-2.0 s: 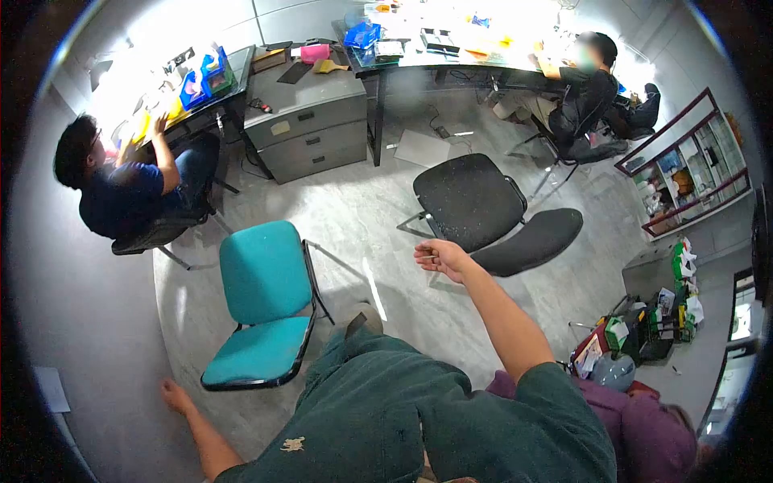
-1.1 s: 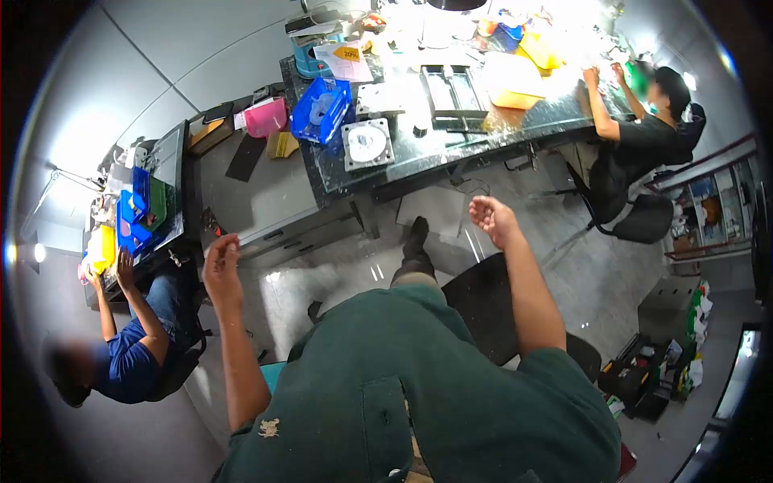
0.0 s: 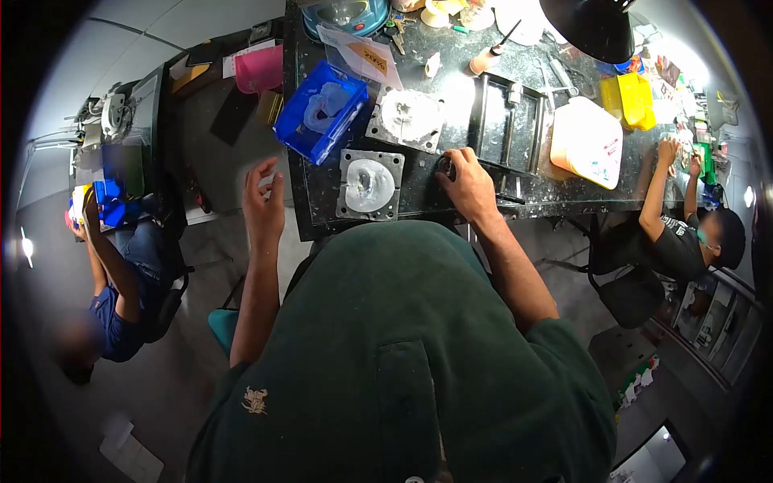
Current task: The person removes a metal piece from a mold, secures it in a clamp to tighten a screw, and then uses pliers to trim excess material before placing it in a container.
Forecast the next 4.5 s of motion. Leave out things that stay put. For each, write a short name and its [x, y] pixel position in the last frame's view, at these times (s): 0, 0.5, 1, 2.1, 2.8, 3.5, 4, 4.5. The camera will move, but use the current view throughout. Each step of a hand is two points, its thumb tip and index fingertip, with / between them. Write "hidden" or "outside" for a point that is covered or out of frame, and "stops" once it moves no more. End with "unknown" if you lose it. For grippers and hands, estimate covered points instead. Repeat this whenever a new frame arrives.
blue plastic bin: [320, 111] [319, 114] [302, 127] [314, 115] stops
metal mold half with rough white plaster: [407, 118] [407, 118] [427, 114] [434, 109] [425, 109] stops
left hand: [280, 172]/[273, 160] [279, 134]/[274, 132] [267, 154]/[266, 155] [271, 159]/[271, 156] [267, 212]/[271, 212] [298, 220]/[301, 215] [284, 194]/[291, 194] [272, 205]/[269, 197]
right hand: [443, 177]/[450, 156] [443, 155]/[452, 146] [447, 128]/[443, 141] [457, 133]/[451, 140] [435, 133]/[431, 146] [453, 169]/[445, 172] [528, 191]/[521, 190] [509, 203]/[515, 170]

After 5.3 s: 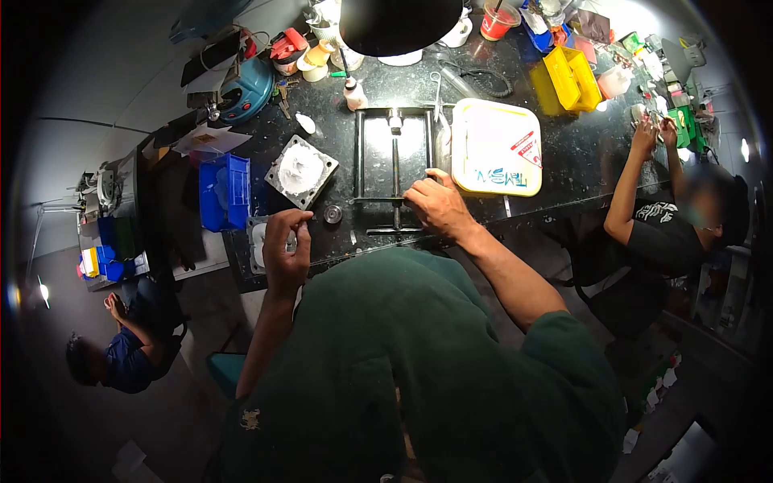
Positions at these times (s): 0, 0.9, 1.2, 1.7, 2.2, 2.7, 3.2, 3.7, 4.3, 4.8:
black metal screw press frame: [395, 155] [375, 132] [375, 137] [374, 132] [377, 127] [374, 119] [374, 120] [373, 121] [377, 134] [380, 134]
yellow container with white lid: [496, 147] [504, 143] [524, 134] stops
metal pliers: [442, 126] [442, 126] [442, 126] [442, 126] [440, 141] [439, 140] [430, 150] [423, 161] [396, 186] [391, 172]
small silver metal plug: [395, 123] [378, 160] stops
left hand: [303, 227]/[308, 214] [341, 134]/[341, 115] [348, 137]/[341, 118] [361, 141]/[352, 110] [374, 132]/[358, 114] [373, 127]/[359, 106] [372, 127]/[359, 107] [370, 128]/[357, 111] [375, 146]/[363, 120] [369, 147]/[367, 120]
right hand: [416, 208]/[412, 197] [442, 151]/[455, 130] [472, 144]/[476, 126] [446, 131]/[457, 122] [453, 138]/[453, 143] [451, 126]/[449, 136] [451, 137]/[453, 152] [451, 163]/[454, 173] [419, 181]/[405, 197] [407, 164]/[403, 178]

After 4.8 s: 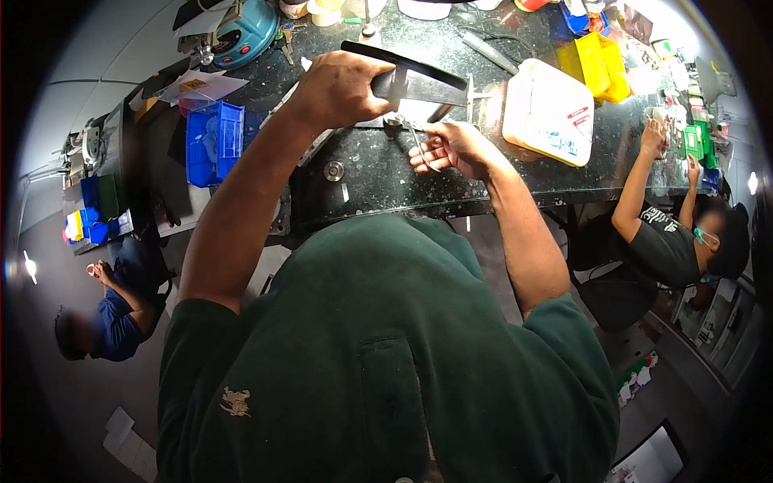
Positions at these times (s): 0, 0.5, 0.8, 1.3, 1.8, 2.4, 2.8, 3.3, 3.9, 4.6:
black metal screw press frame: [399, 88] [401, 89] [401, 86] [401, 73] [403, 75] [408, 90] stops
metal pliers: [414, 134] [416, 134] [408, 150] [413, 121] [405, 121] [397, 130] [406, 131] [428, 143] [424, 138] [420, 135]
left hand: [388, 102]/[387, 72] [404, 111]/[385, 79] [420, 107]/[375, 85] [411, 81]/[391, 59] [423, 86]/[389, 61] [430, 111]/[394, 83] stops
right hand: [424, 125]/[417, 139] [421, 126]/[419, 142] [411, 142]/[414, 161] [429, 135]/[434, 130] [428, 137]/[427, 125] [425, 147]/[424, 138] [423, 138]/[428, 136] [439, 139]/[428, 152] [425, 137]/[422, 153] [424, 139]/[425, 154]

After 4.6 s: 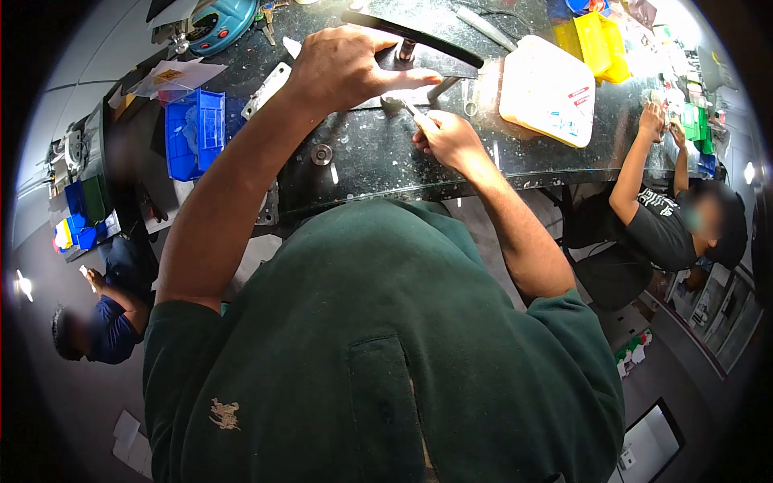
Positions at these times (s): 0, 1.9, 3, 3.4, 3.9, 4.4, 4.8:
black metal screw press frame: [405, 63] [413, 57] [416, 63] [417, 66] [411, 61] [374, 112] [280, 198]
metal pliers: [415, 115] [418, 111] [416, 150] stops
small silver metal plug: [390, 100] [397, 95] hidden hidden hidden [374, 175] [304, 251]
left hand: [429, 90]/[382, 62] [437, 82]/[396, 57] [446, 90]/[387, 68] [441, 90]/[392, 67] [441, 85]/[383, 65] [381, 91]/[357, 59] [228, 141]/[249, 141]
right hand: [417, 118]/[418, 134] [423, 123]/[425, 135] [393, 103]/[411, 94] [396, 104]/[406, 105] [389, 100]/[400, 92] [364, 183]/[393, 182] [294, 257]/[329, 253]

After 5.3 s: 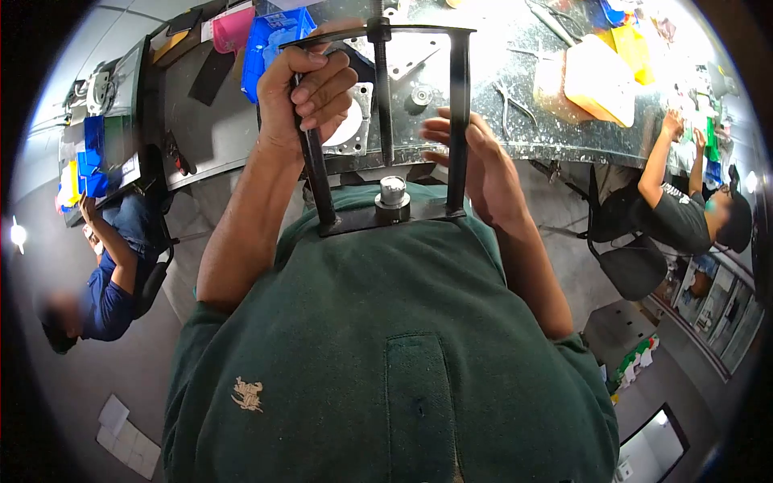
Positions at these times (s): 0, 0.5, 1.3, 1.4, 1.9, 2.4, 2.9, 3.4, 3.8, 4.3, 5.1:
black metal screw press frame: [385, 123] [380, 123] [401, 107] [400, 107] [405, 116] [428, 113] [424, 116] [423, 124] [416, 128] [419, 113] [416, 106]
metal pliers: [508, 104] [508, 104] [508, 104] [508, 104] [508, 104] [508, 104] [508, 104] [508, 104] [508, 104] [509, 102] [537, 173]
small silver metal plug: [393, 188] [383, 188] [416, 183] [415, 181] [417, 184] [426, 180] [433, 187] [427, 194] [424, 197] [431, 179] [420, 162]
left hand: [322, 55]/[352, 38] [342, 57]/[328, 94] [356, 51]/[335, 100] [358, 53]/[337, 100] [361, 62]/[341, 101] [397, 51]/[392, 86] [399, 65]/[381, 97] [403, 66]/[386, 102] [397, 70]/[395, 101] [388, 62]/[377, 93] [397, 81]/[369, 120]
right hand: [471, 128]/[447, 115] [438, 156]/[428, 155] [420, 205]/[390, 181] [421, 205]/[392, 183] [431, 196]/[405, 186] [422, 201]/[406, 173] [440, 205]/[415, 189] [433, 203]/[419, 198] [431, 208]/[417, 201] [498, 113]/[520, 110] [552, 147]/[538, 159]

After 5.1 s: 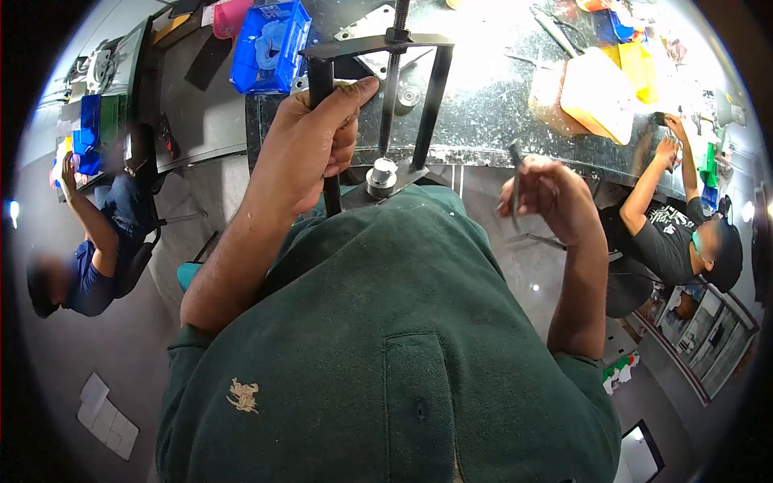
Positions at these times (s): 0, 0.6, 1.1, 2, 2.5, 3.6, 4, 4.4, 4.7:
black metal screw press frame: [385, 111] [394, 119] [385, 119] [401, 125] [402, 126] [388, 96] [391, 93] [402, 94] [408, 75]
metal pliers: [517, 185] [427, 193] [403, 169] [406, 176] [405, 180] [418, 175] [419, 160] [422, 147] [443, 139]
small silver metal plug: [384, 169] [380, 176] [376, 175] [381, 179] [382, 183] [393, 166] [392, 159] [411, 124] [428, 119]
left hand: [367, 84]/[336, 124] [400, 113]/[374, 142] [381, 117]/[363, 147] [389, 128]/[367, 150] [382, 128]/[367, 152] [337, 106]/[325, 134] [341, 111]/[307, 141] [362, 109]/[328, 134] [363, 96]/[333, 129]
right hand: [535, 159]/[519, 171] [432, 181]/[438, 205] [422, 181]/[434, 170] [423, 191]/[435, 184] [419, 195]/[429, 190] [431, 177]/[420, 190] [428, 178]/[436, 194] [431, 160]/[444, 181] [450, 155]/[460, 178]

